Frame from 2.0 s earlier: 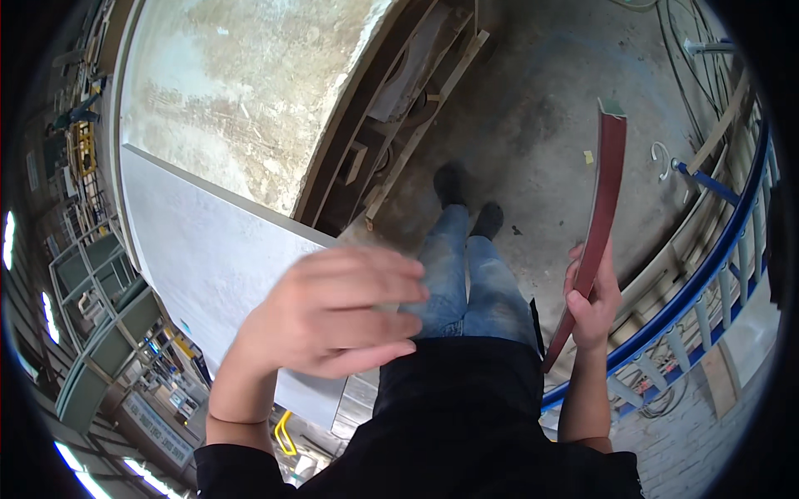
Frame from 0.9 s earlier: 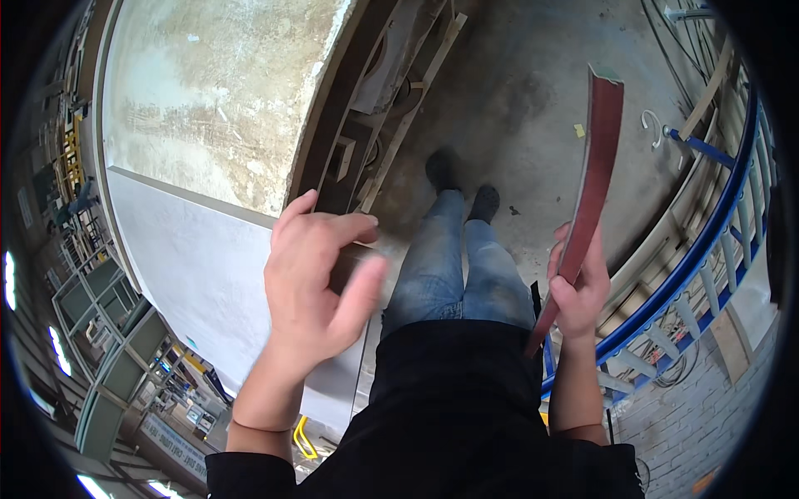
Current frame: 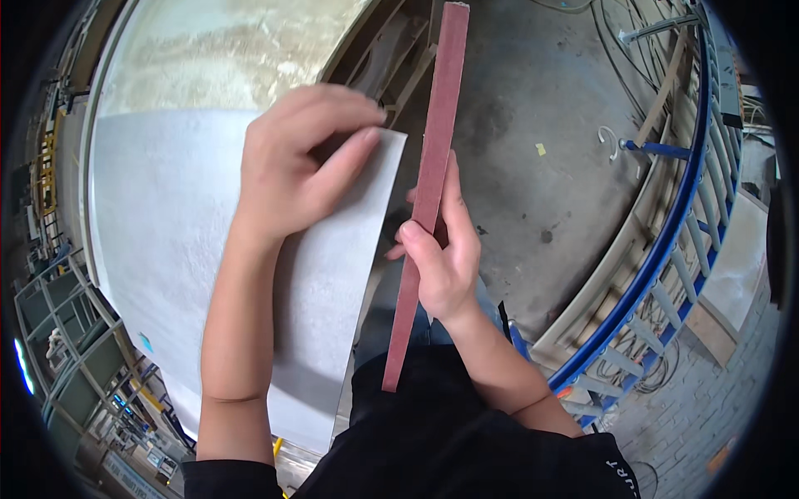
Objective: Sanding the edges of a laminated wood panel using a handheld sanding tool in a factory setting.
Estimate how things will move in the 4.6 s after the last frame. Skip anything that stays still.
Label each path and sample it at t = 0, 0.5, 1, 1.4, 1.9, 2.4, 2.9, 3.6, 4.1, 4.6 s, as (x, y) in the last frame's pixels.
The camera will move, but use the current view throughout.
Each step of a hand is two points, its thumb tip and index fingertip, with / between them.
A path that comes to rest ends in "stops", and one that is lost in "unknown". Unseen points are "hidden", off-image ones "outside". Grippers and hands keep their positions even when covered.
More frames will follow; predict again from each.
long red sanding block: (428, 200) (409, 236) (426, 265) (650, 291) (694, 264) (698, 152) (436, 67) (412, 453) (366, 405) (366, 394)
left hand: (363, 147)/(373, 128) (379, 140)/(391, 124) (393, 138)/(387, 127) (416, 133)/(389, 130) (446, 98)/(427, 105) (401, 225)/(363, 171) (585, 295)/(430, 251) (412, 488)/(395, 453) (360, 435)/(357, 412) (350, 437)/(345, 409)
right hand: (408, 231)/(445, 159) (392, 236)/(427, 168) (426, 265)/(450, 210) (655, 291)/(684, 261) (692, 260)/(712, 250) (686, 163)/(712, 127) (508, 170)/(499, 45) (353, 403)/(310, 433) (313, 411)/(288, 418) (294, 415)/(276, 423)

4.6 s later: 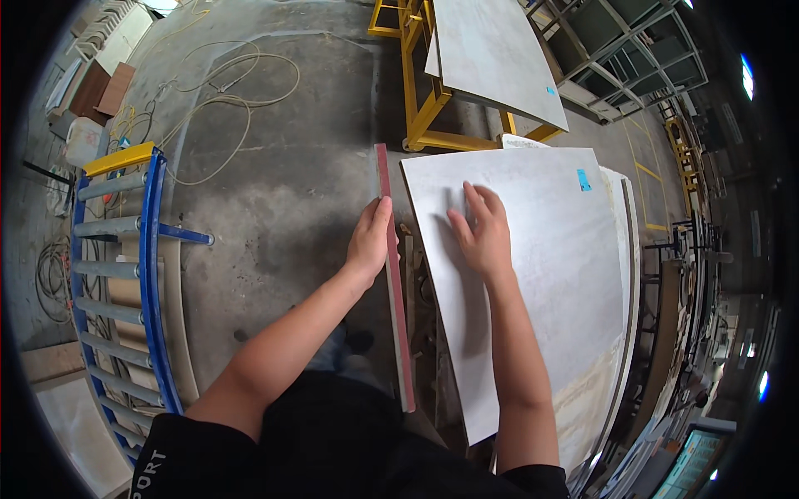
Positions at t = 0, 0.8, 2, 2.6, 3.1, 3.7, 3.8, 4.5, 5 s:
long red sanding block: (395, 268) (402, 245) (408, 236) (406, 243) (400, 226) (399, 228) (398, 226) (398, 234) (402, 225)
left hand: (384, 197)/(392, 208) (387, 202)/(383, 193) (398, 198)/(394, 190) (399, 203)/(391, 196) (391, 180)/(393, 178) stops
right hand: (455, 212)/(469, 184) (452, 155)/(460, 150) (408, 170)/(405, 158) stops

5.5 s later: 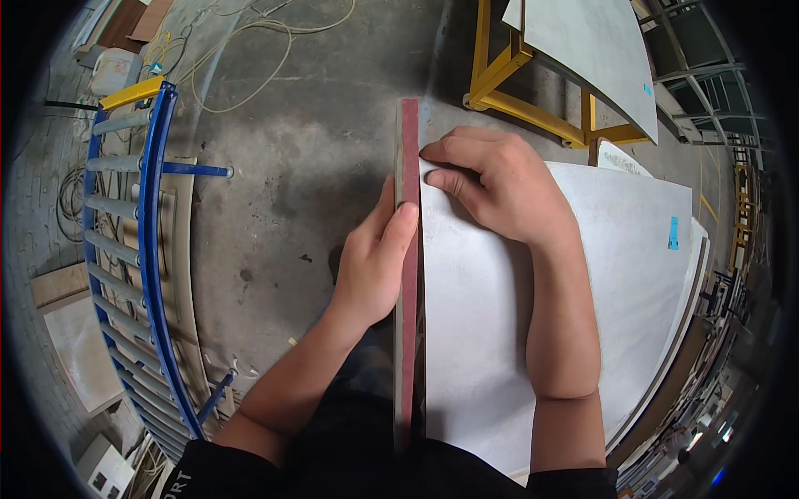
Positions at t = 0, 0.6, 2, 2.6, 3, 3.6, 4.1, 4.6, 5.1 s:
long red sanding block: (408, 267) (408, 273) (405, 269) (409, 284) (403, 286) (415, 280) (414, 272) (390, 249) (415, 277)
left hand: (405, 198)/(409, 175) (405, 201)/(413, 179) (408, 211)/(411, 183) (404, 228)/(403, 190) (401, 241)/(396, 209) (411, 225)/(396, 191) (410, 198)/(429, 185) (391, 184)/(400, 168) (413, 210)/(406, 179)

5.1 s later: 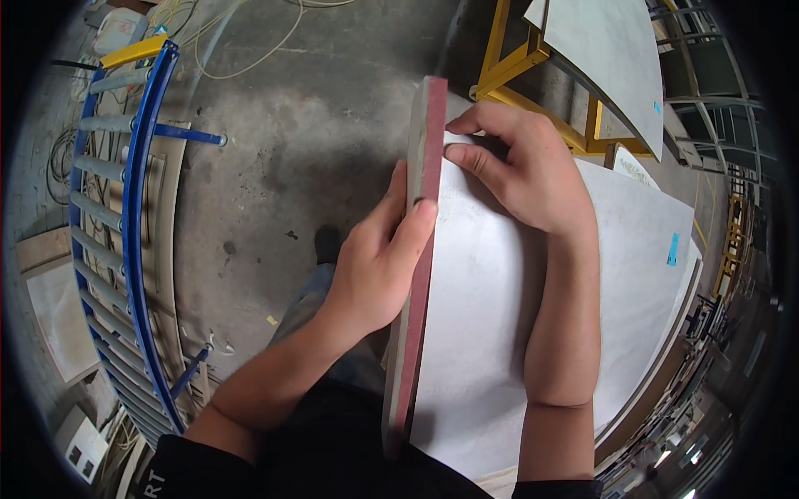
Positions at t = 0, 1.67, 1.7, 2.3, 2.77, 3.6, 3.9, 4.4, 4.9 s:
long red sanding block: (418, 262) (405, 241) (410, 239) (427, 260) (426, 230) (414, 250) (419, 228) (415, 256) (418, 219)
left hand: (427, 187)/(418, 156) (410, 193)/(397, 162) (413, 195)/(400, 161) (428, 188)/(416, 156) (434, 161)/(415, 132) (421, 182)/(407, 150) (424, 162)/(417, 140) (419, 185)/(421, 157) (430, 143)/(426, 121)

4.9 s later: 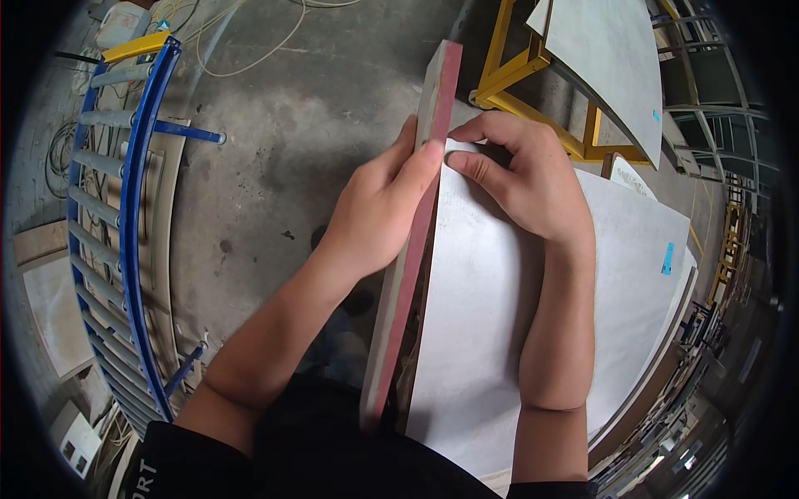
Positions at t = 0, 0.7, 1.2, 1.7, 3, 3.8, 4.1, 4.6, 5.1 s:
long red sanding block: (417, 227) (418, 235) (336, 153) (324, 210) (341, 278) (398, 168) (424, 170) (417, 175) (421, 165)
left hand: (431, 154)/(427, 131) (427, 142)/(425, 131) (345, 51)/(359, 72) (325, 168)/(323, 144) (317, 211)/(357, 216) (402, 139)/(405, 116) (432, 146)/(423, 109) (422, 160)/(413, 120) (424, 149)/(416, 112)
right hand: (452, 162)/(463, 142) (452, 164)/(465, 146) (456, 164)/(461, 141) (482, 172)/(466, 148) (470, 148)/(471, 137) (471, 155)/(469, 143) (468, 159)/(465, 146) (461, 156)/(466, 147) (460, 157)/(468, 145)

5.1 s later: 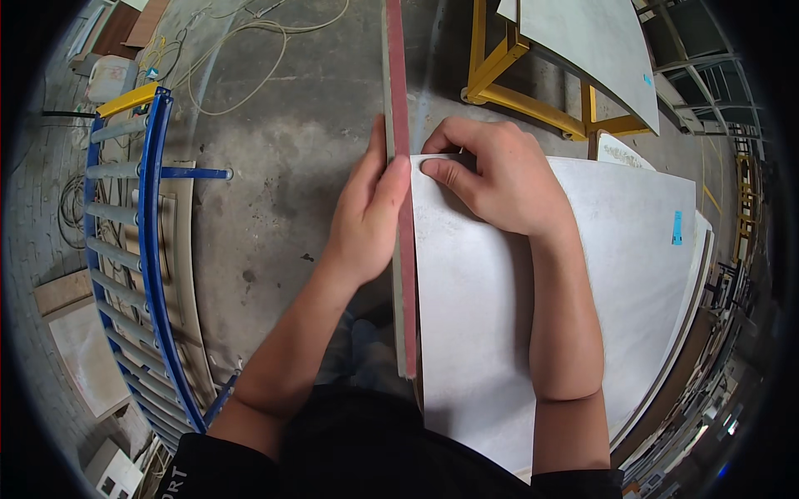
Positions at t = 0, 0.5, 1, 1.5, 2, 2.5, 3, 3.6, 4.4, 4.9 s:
long red sanding block: (401, 181) (406, 202) (408, 180) (407, 190) (408, 197) (409, 177) (408, 206) (326, 266) (257, 281) (210, 179)
left hand: (398, 167)/(390, 130) (406, 198)/(393, 153) (406, 179)/(394, 139) (406, 180)/(395, 143) (413, 197)/(388, 143) (413, 170)/(391, 126) (410, 204)/(401, 161) (326, 261)/(321, 232) (253, 275)/(257, 259) (205, 180)/(217, 151)
right hand: (433, 167)/(440, 155) (436, 168)/(441, 158) (439, 166)/(444, 155) (437, 166)/(444, 157) (439, 165)/(446, 155) (441, 162)/(446, 153) (441, 163)/(446, 153) (455, 165)/(452, 153) (441, 166)/(451, 168) (504, 186)/(501, 163)

